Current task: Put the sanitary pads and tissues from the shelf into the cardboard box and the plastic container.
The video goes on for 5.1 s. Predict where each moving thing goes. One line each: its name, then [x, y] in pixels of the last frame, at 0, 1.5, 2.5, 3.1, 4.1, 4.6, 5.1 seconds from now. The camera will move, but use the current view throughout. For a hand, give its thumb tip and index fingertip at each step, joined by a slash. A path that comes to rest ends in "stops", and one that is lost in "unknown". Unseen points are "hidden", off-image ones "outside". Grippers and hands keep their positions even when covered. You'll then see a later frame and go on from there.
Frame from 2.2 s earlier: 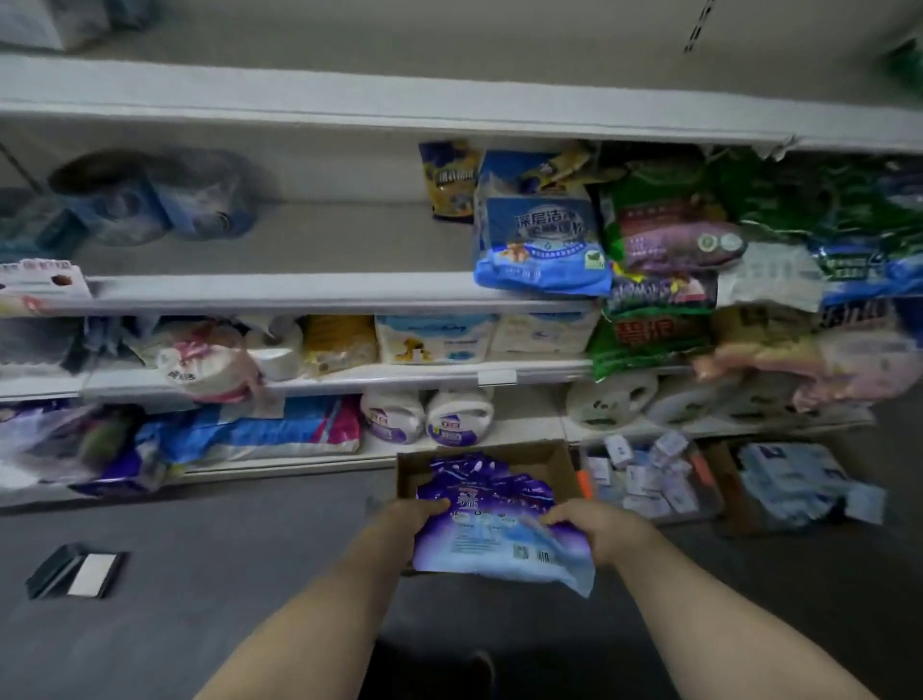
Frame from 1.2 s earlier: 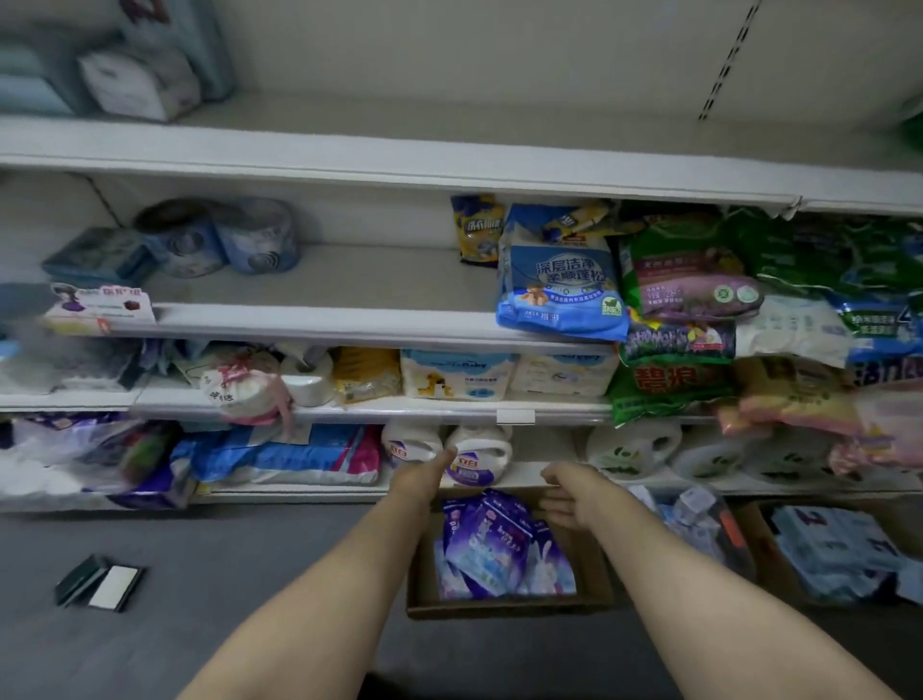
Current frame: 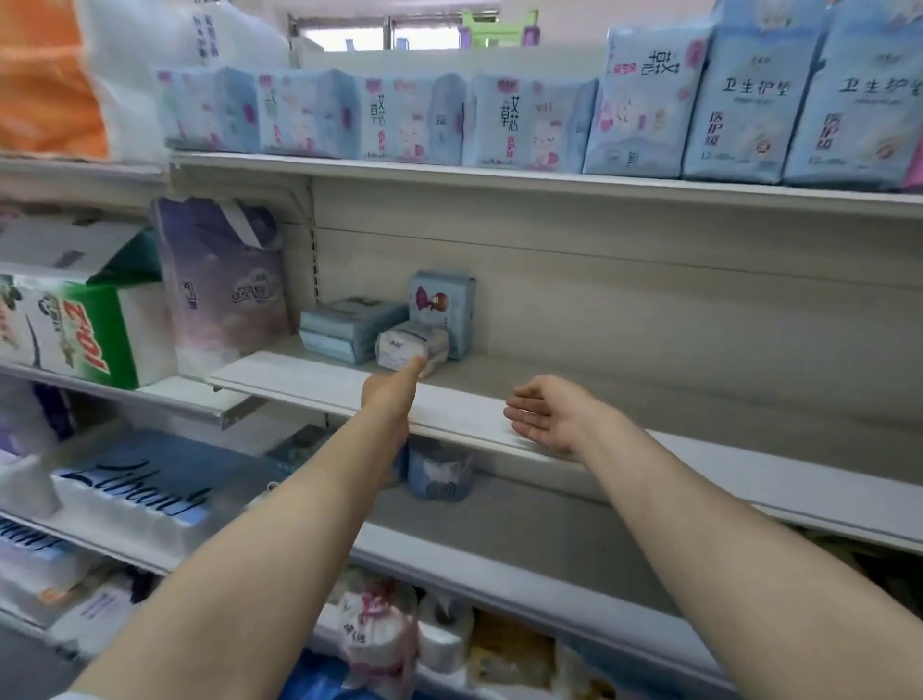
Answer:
small white tissue pack bundle: [412, 348] [432, 326] [517, 325] [605, 364] outside outside outside
light blue sanitary pad packs with cartoon girl: [441, 312] [441, 312] [468, 327] [517, 358] outside outside outside
left hand: [426, 349]/[403, 376] [415, 313]/[413, 325] [465, 320]/[445, 314] [516, 343]/[498, 355] outside outside outside
right hand: [518, 396]/[512, 397] [428, 321]/[438, 325] [514, 313]/[522, 319] [612, 354]/[616, 360] outside outside outside

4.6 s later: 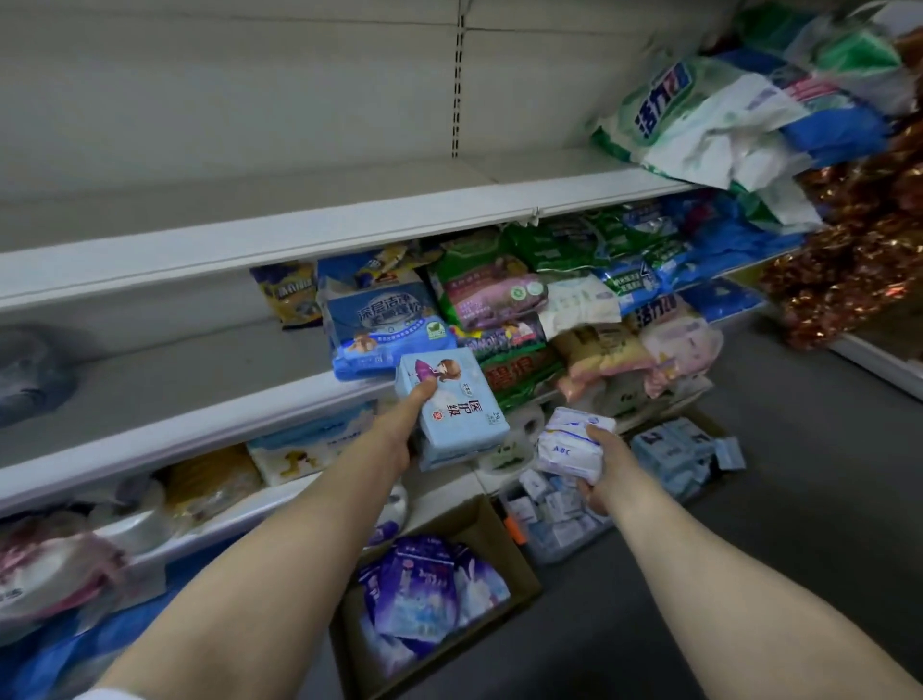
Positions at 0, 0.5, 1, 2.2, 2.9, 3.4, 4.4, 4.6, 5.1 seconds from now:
small white tissue pack bundle: [574, 445] [570, 498] stops
light blue sanitary pad packs with cartoon girl: [451, 404] [502, 399] [483, 391] outside outside outside outside outside [170, 155]
light blue sanitary pad packs with cartoon girl: outside outside outside outside outside outside outside outside [89, 173]
left hand: [445, 386]/[446, 406] [494, 381]/[492, 402] [474, 371]/[474, 394] outside outside outside outside outside [36, 166]/[38, 173]
right hand: [586, 430]/[575, 438] [613, 426]/[602, 440] [546, 389]/[544, 416] outside outside outside outside outside [174, 133]/[209, 165]

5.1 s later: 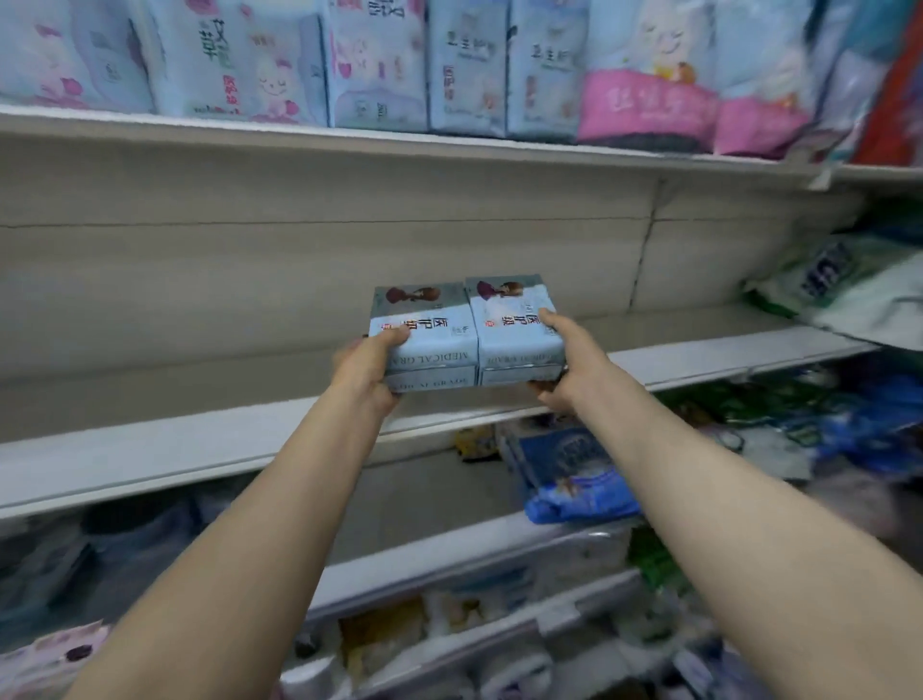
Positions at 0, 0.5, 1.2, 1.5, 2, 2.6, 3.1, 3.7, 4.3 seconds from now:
light blue sanitary pad packs with cartoon girl: [515, 329] [810, 397] outside outside outside outside outside outside outside
light blue sanitary pad packs with cartoon girl: [424, 336] [682, 380] outside outside outside outside outside outside outside
left hand: [417, 336]/[399, 338] [697, 378]/[665, 378] outside outside outside outside outside outside outside
right hand: [528, 315]/[529, 335] [846, 385]/[826, 404] outside outside outside outside outside outside outside

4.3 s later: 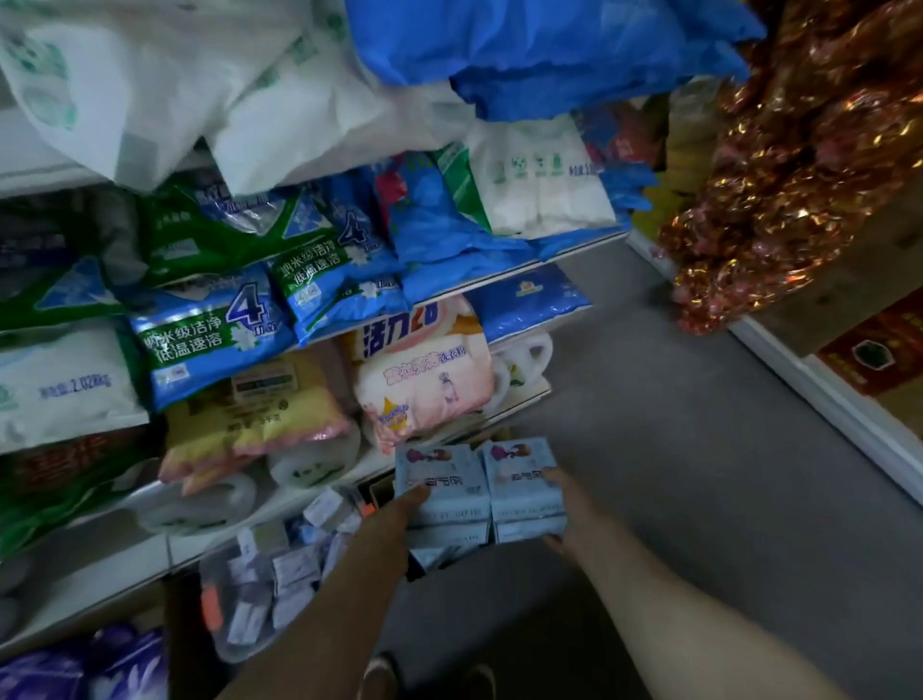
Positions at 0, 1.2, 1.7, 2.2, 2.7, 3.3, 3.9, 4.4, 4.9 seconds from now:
light blue sanitary pad packs with cartoon girl: [522, 488] [499, 474] [479, 479] stops
left hand: [437, 489]/[427, 504] [440, 490]/[434, 499] [425, 484]/[433, 493] [430, 473]/[429, 490] [429, 445]/[435, 468] [461, 456]/[461, 475] [428, 506]/[431, 516] [398, 511]/[401, 527] [397, 509]/[415, 504]
right hand: [535, 471]/[522, 485] [505, 469]/[511, 484] [491, 476]/[489, 483] [500, 478]/[500, 481] [509, 458]/[512, 467] [546, 418]/[542, 427] [532, 444]/[532, 448] [511, 456]/[519, 468] [499, 464]/[509, 471]

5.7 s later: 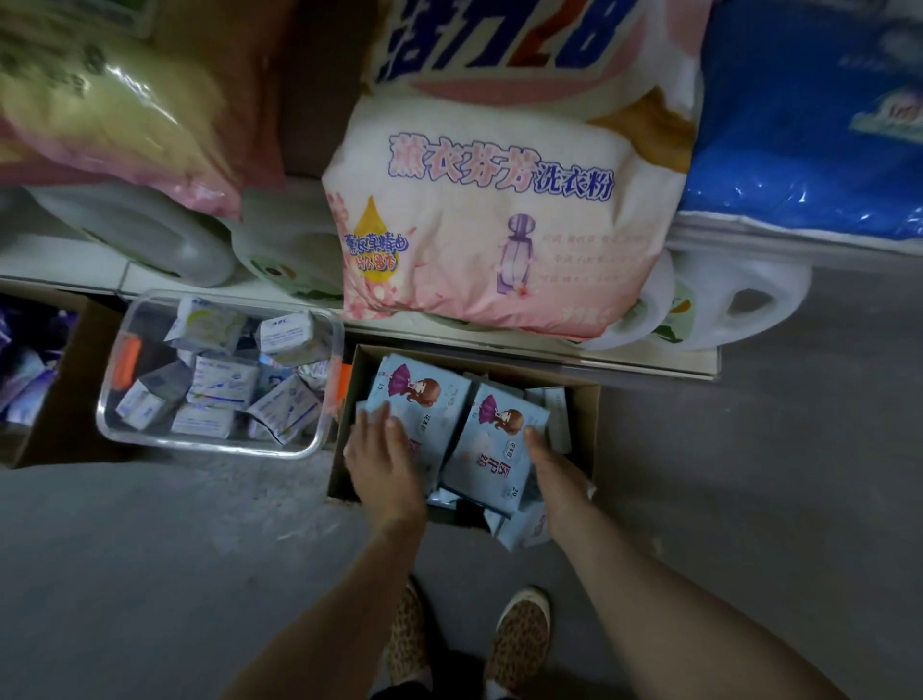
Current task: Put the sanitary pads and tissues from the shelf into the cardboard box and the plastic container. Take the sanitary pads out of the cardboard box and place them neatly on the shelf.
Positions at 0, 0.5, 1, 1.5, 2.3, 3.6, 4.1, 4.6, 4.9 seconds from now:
light blue sanitary pad packs with cartoon girl: [495, 447] [526, 426] [556, 405] [553, 412] [551, 412] [566, 456] [532, 454] [280, 511] outside
light blue sanitary pad packs with cartoon girl: [414, 419] [414, 419] [414, 419] [414, 419] [409, 424] [407, 483] [314, 558] outside outside
cardboard box of light blue pad packs: [464, 445] [464, 445] [464, 445] [464, 445] [469, 450] [483, 510] [456, 530] [313, 592] [137, 660]
left hand: [390, 416]/[387, 402] [483, 390]/[502, 403] [497, 395]/[528, 407] [352, 373]/[373, 382] [352, 395]/[376, 409] [369, 452]/[384, 458] [250, 574]/[280, 562] outside outside
right hand: [525, 426]/[519, 454] [523, 439]/[526, 440] [556, 415]/[562, 417] [570, 408]/[560, 427] [570, 412]/[551, 428] [587, 452]/[564, 470] [552, 430]/[543, 451] [292, 469]/[334, 470] outside

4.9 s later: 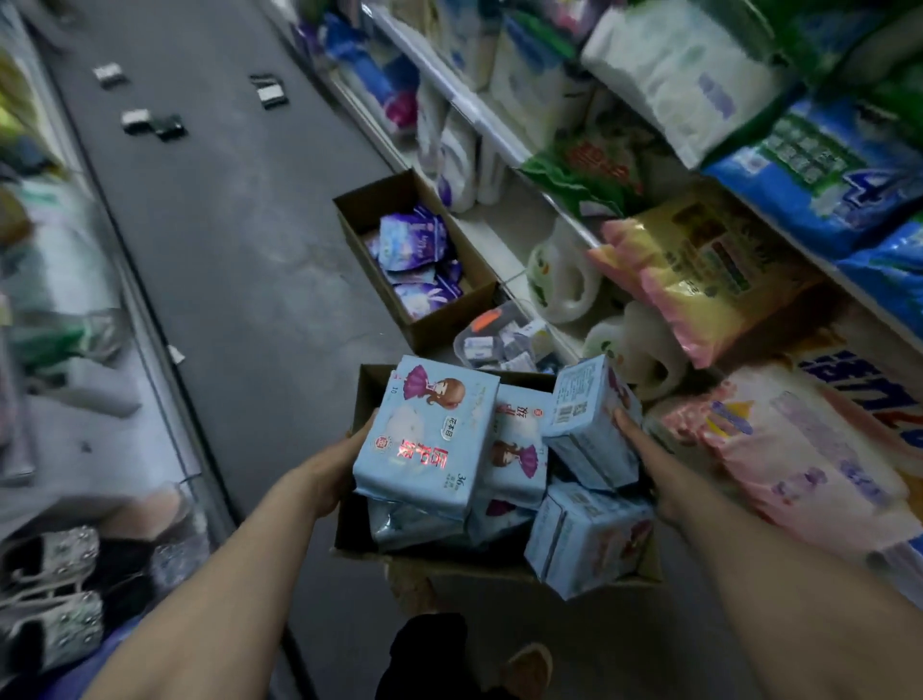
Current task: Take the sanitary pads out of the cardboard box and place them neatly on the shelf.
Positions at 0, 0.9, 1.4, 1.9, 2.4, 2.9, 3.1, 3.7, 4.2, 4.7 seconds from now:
light blue sanitary pad packs with cartoon girl: [593, 421] [333, 168] [242, 51] outside outside outside [274, 6] [312, 73] [336, 105] [351, 128]
light blue sanitary pad packs with cartoon girl: [427, 436] [173, 203] [98, 81] outside outside outside outside [263, 37] [293, 80] [307, 88]
cardboard box of light blue pad packs: [498, 476] [243, 222] [157, 92] [137, 8] outside outside outside [262, 43] [295, 83] [309, 99]
left hand: [391, 417]/[401, 450] [87, 161]/[156, 235] [35, 59]/[95, 112] outside/[95, 27] outside outside outside [255, 2]/[262, 30] [286, 50]/[291, 74] [300, 60]/[304, 83]
right hand: [613, 409]/[593, 421] [327, 133]/[345, 188] [235, 17]/[251, 70] outside/[235, 14] outside outside/[265, 6] outside/[281, 19] [310, 61]/[314, 85] [338, 100]/[335, 113] [349, 115]/[355, 145]

